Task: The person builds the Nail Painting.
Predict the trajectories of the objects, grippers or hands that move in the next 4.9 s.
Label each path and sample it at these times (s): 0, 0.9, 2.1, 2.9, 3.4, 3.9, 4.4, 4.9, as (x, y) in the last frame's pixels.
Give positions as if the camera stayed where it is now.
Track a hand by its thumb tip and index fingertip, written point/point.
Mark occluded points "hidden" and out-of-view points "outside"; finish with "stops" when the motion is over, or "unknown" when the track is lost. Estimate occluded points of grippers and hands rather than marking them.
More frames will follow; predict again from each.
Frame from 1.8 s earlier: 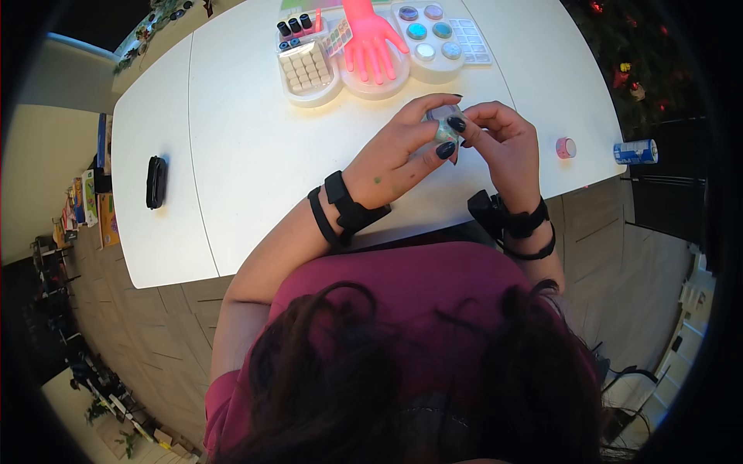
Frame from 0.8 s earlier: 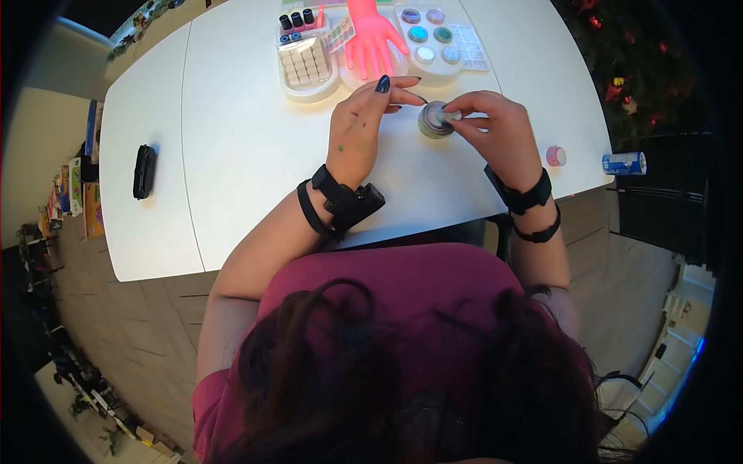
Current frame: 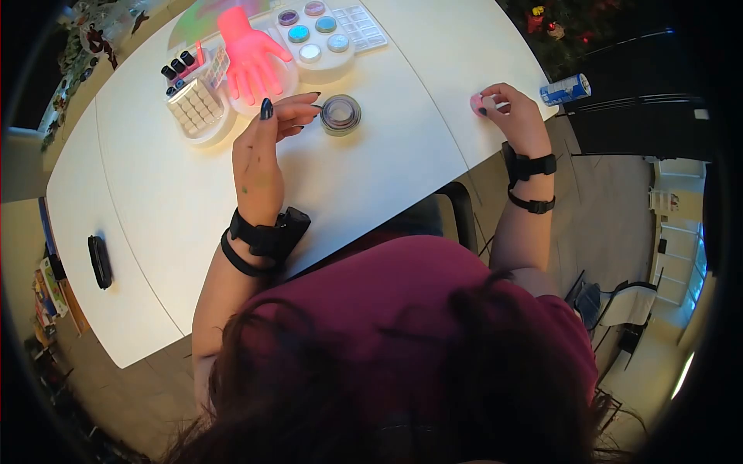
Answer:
pink patterned paper ring: (481, 104) (338, 129) (318, 137) (320, 118) (324, 111) (317, 118) (311, 124) hidden
nested stack of patterned paper rings: (340, 115) (340, 115) (340, 115) (332, 118) (342, 107) (336, 111) (328, 113) (237, 72)
left hand: (265, 104)/(313, 109) (349, 161)/(357, 166) (330, 148)/(343, 150) (298, 116)/(309, 110) (306, 123)/(312, 124) (299, 119)/(294, 107) (301, 127)/(296, 110) (225, 97)/(231, 77)
right hand: (482, 108)/(485, 91) (350, 94)/(351, 87) (339, 129)/(338, 117) (343, 114)/(337, 98) (344, 125)/(332, 91) (343, 124)/(339, 106) (339, 131)/(338, 121) (241, 104)/(243, 94)

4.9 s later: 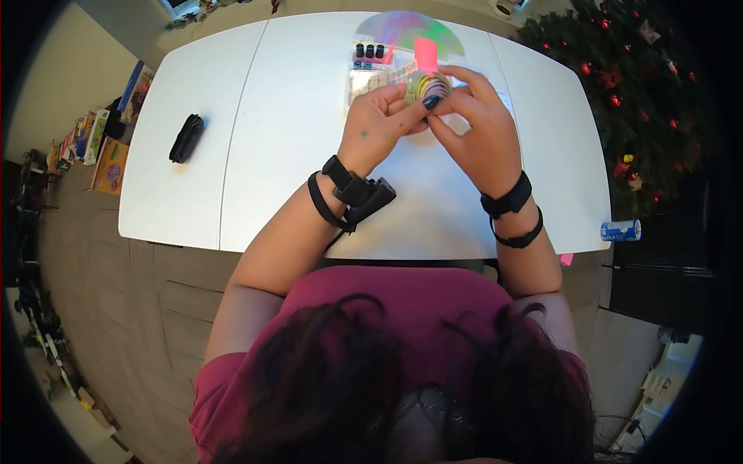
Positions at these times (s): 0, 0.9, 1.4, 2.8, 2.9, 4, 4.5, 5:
nested stack of patterned paper rings: (428, 89) (371, 93) stops
iridescent semicircular backdrop: (409, 31) (409, 31) (409, 31) (407, 34) (407, 33) (426, 32) (430, 38) (430, 40)
left hand: (423, 99)/(426, 90) (356, 104)/(359, 80) (356, 105)/(360, 83) (332, 14)/(333, 21) (337, 19)/(337, 29) (360, 47)/(375, 45) (365, 51)/(376, 51) (366, 58)/(371, 59)
right hand: (436, 111)/(443, 106) (394, 69)/(389, 60) (391, 67)/(390, 65) (441, 39)/(463, 41) (440, 43)/(463, 43) (480, 58)/(470, 50) (482, 78)/(473, 62) (479, 76)/(472, 65)

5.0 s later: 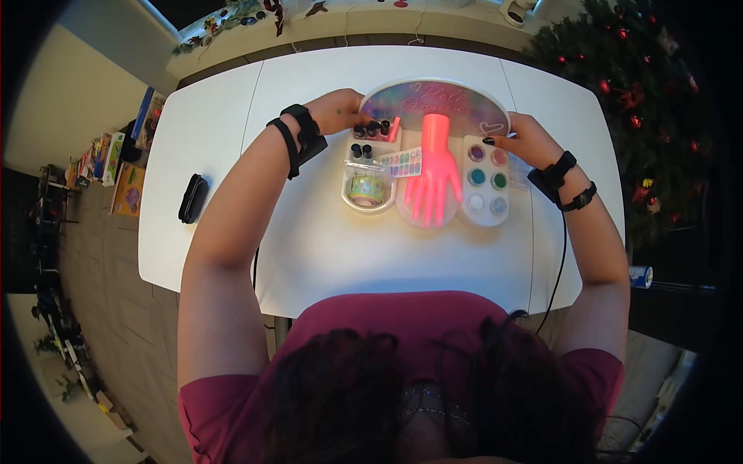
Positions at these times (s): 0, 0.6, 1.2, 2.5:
nested stack of patterned paper rings: (368, 190) (369, 175) (366, 154) (365, 162)
iridescent semicircular backdrop: (435, 104) (428, 92) (424, 71) (423, 84)
white nail station with pink mannequin hand: (432, 174) (429, 159) (425, 137) (424, 149)
left hand: (366, 122)/(372, 120) (362, 95)/(369, 86) (353, 72)/(363, 59) (346, 197)/(353, 174)
right hand: (491, 141)/(484, 125) (484, 104)/(488, 98) (494, 90)/(493, 67) (499, 205)/(504, 163)

